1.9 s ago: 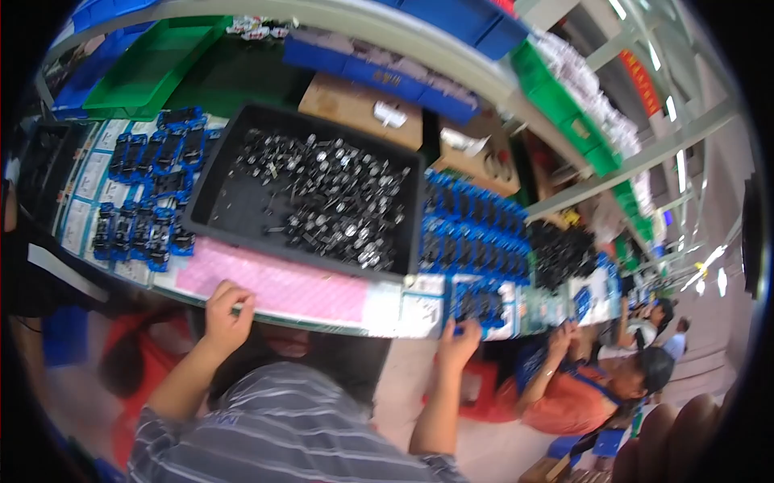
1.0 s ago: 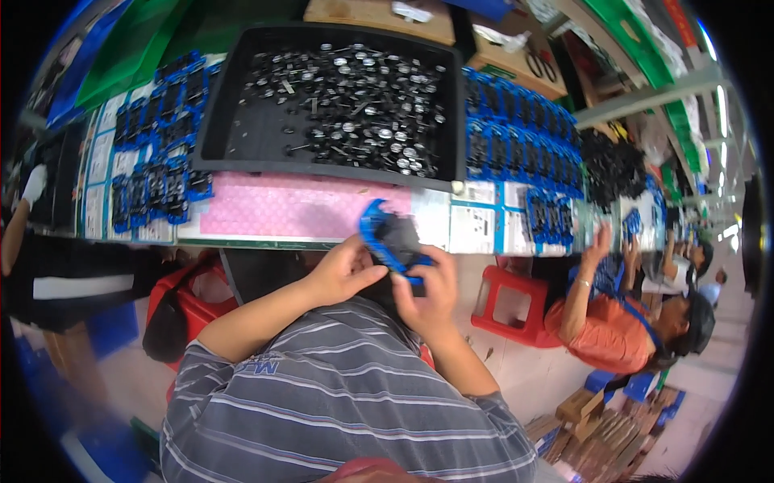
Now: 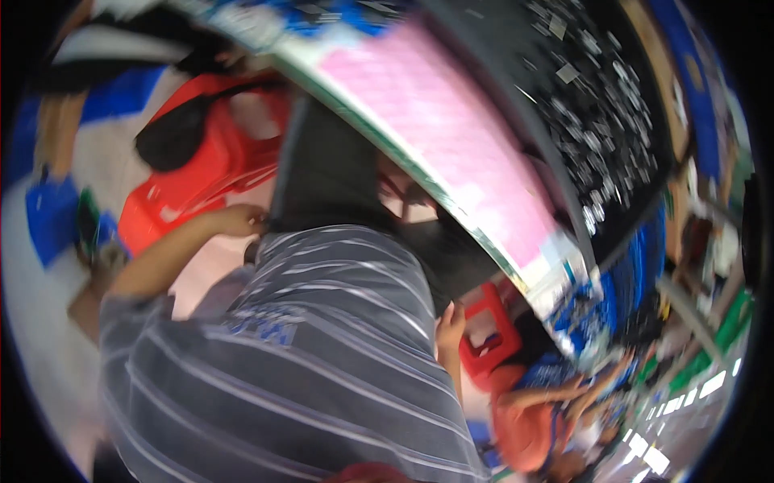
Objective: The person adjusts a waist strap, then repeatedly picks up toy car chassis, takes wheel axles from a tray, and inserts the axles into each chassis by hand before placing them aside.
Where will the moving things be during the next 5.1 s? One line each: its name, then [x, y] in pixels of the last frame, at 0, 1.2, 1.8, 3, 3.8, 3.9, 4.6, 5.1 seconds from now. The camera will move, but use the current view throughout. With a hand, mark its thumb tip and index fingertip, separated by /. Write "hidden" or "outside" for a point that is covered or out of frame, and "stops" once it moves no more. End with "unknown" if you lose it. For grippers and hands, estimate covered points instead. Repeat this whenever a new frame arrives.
left hand: [267, 231]/[264, 224] [237, 243]/[246, 228] [231, 248]/[241, 247] [353, 243]/[382, 221] [408, 292]/[430, 273] [415, 292]/[435, 271] [419, 291]/[416, 279] [408, 292]/[435, 265]
right hand: [450, 302]/[450, 301] [384, 343]/[387, 336] [411, 340]/[412, 327] [454, 325]/[442, 300] [438, 287]/[439, 262] [436, 282]/[439, 259] [423, 293]/[424, 281] [403, 296]/[415, 278]

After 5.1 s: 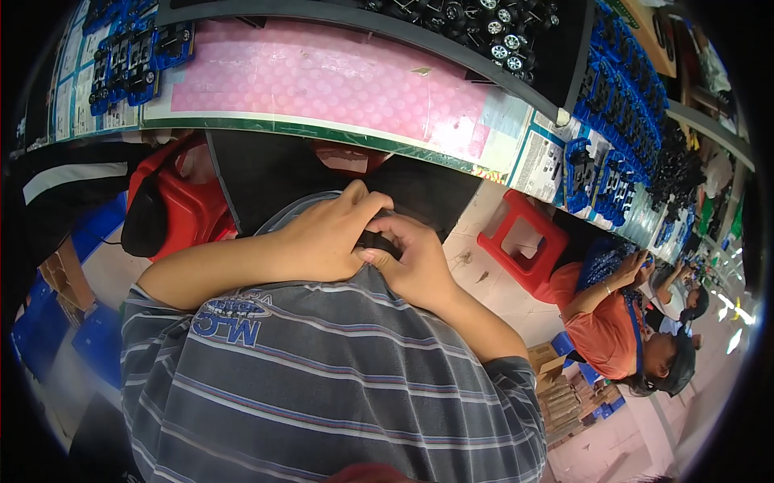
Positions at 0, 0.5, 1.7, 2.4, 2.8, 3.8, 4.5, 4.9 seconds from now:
blue toy car chassis: [578, 173] [578, 173] [386, 140] [353, 128] [362, 109] [350, 104] [359, 111] [355, 119]
metal axle with black wheels: hidden hidden hidden hidden hidden [520, 48] [381, 135] [465, 129]
left hand: [369, 247]/[383, 208] [315, 182]/[326, 151] [398, 163]/[412, 147] [348, 147]/[370, 106] [361, 129]/[378, 94] [336, 105]/[353, 91] [331, 95]/[361, 93] [323, 110]/[360, 97]
right hand: [364, 253]/[371, 230] [450, 189]/[450, 181] [481, 143]/[516, 117] [561, 33]/[563, 34] [391, 171]/[442, 149] [505, 50]/[528, 37] [378, 158]/[403, 105] [491, 152]/[480, 80]

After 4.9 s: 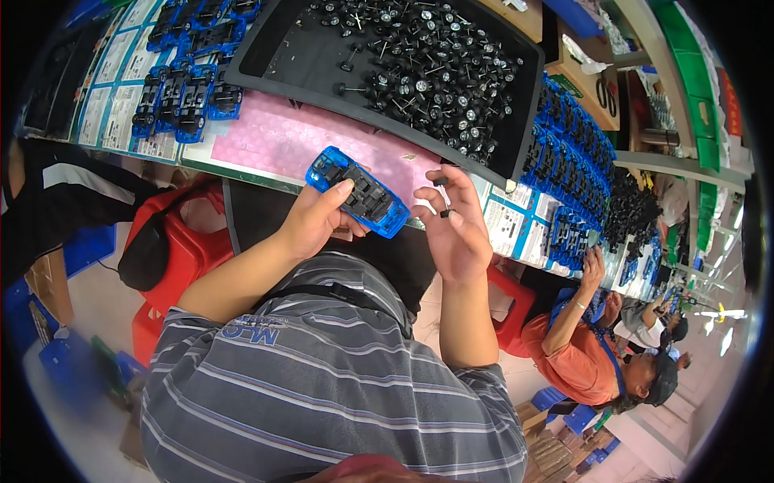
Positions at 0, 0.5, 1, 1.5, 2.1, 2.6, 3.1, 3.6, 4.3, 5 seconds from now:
metal axle with black wheels: [441, 198] [425, 208] [411, 218] [411, 218] [408, 221] [410, 221] [408, 221] [406, 221] [382, 211] hidden
left hand: [345, 181]/[367, 175] [366, 202]/[373, 190] [367, 201]/[374, 192] [353, 200]/[368, 192] [365, 209]/[371, 191] [366, 202]/[370, 198] [364, 204]/[368, 202] [360, 208]/[367, 188] [367, 203]/[368, 183] [356, 192]/[356, 188]
right hand: [458, 212]/[452, 165] [393, 213]/[398, 204] [399, 211]/[403, 203] [399, 210]/[402, 206] [394, 212]/[399, 205] [397, 216]/[397, 209] [397, 214]/[394, 207] [392, 214]/[390, 201] [382, 232]/[402, 180] [481, 146]/[486, 141]

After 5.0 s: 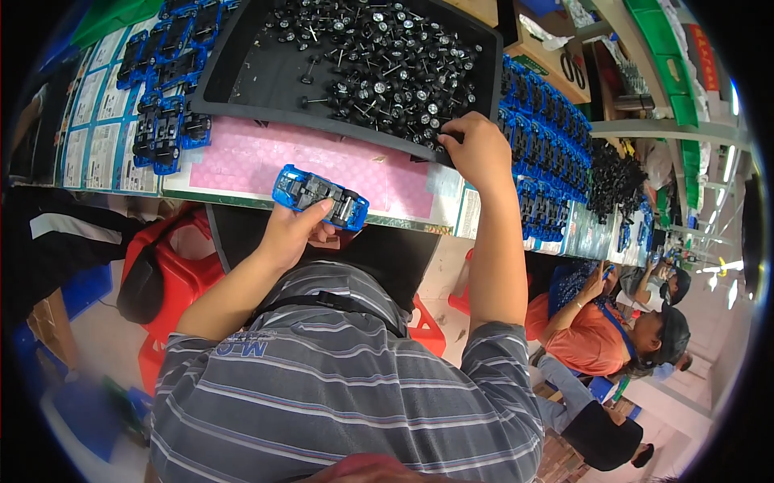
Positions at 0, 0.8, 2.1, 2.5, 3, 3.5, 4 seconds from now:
right hand: [448, 137]/[453, 131] [442, 124]/[447, 109] [437, 118]/[444, 115] [453, 110]/[456, 112] [442, 126]/[450, 121] [448, 126]/[453, 119] [445, 126]/[448, 112]

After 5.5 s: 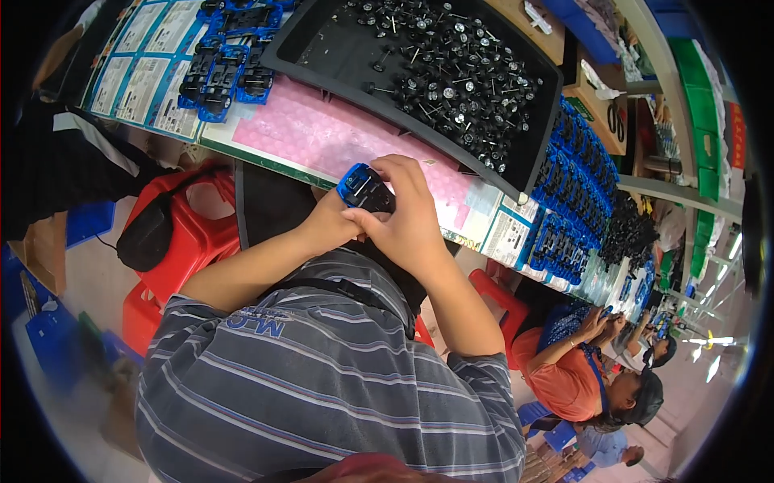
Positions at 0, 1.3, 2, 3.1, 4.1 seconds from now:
blue toy car chassis: [373, 196] [189, 133] [162, 78] [173, 77] [173, 77]
blue toy car chassis: [543, 242] [543, 242] [543, 242] [376, 184] [368, 185]
metal axle with black wheels: [362, 185] [174, 112] hidden hidden hidden
left hand: [384, 215]/[385, 193] [181, 129]/[184, 113] [157, 77]/[159, 76] [394, 185]/[408, 175] [379, 191]/[389, 176]
right hand: [352, 214]/[379, 167] [441, 182]/[447, 174] [477, 209]/[483, 202] [464, 207]/[475, 193] [410, 205]/[422, 191]

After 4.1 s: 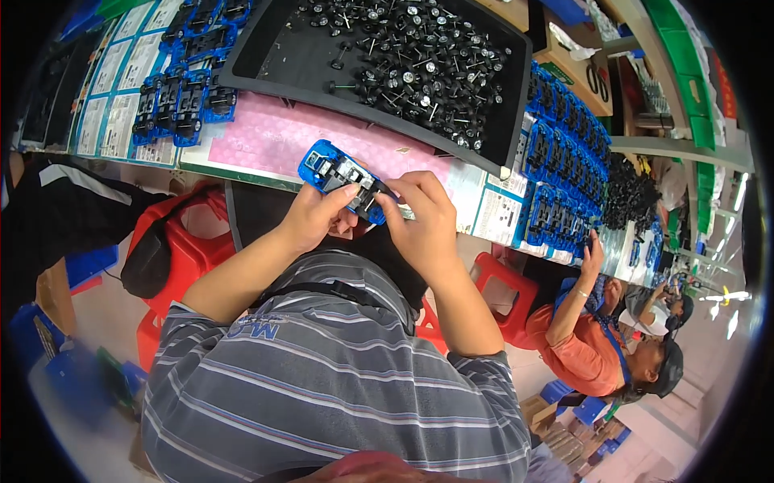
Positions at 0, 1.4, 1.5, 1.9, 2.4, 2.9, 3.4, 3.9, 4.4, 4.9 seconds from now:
blue toy car chassis: [347, 184] [359, 180] [359, 178] [343, 184] [327, 179] [141, 98] [158, 34] [167, 26] stops
blue toy car chassis: [538, 217] [538, 217] [538, 217] [538, 217] [538, 217] [538, 217] [538, 217] [538, 217] [532, 210] [381, 200]
metal axle with black wheels: [403, 208] [374, 165] [353, 168] [327, 173] [310, 162] [130, 86] hidden hidden hidden hidden
left hand: [353, 187]/[365, 171] [370, 191]/[370, 190] [374, 199]/[373, 194] [355, 195]/[356, 193] [335, 193]/[339, 164] [138, 94]/[144, 88] [150, 28]/[152, 31] [141, 52]/[138, 42] [324, 182]/[325, 177] [385, 208]/[392, 181]
right hand: [387, 197]/[396, 182] [374, 189]/[386, 162] [348, 189]/[366, 153] [352, 215]/[369, 156] [348, 220]/[360, 170] [410, 177]/[413, 166] [413, 177]/[414, 167] [479, 213]/[484, 207] [529, 236]/[534, 233] [443, 219]/[455, 209]

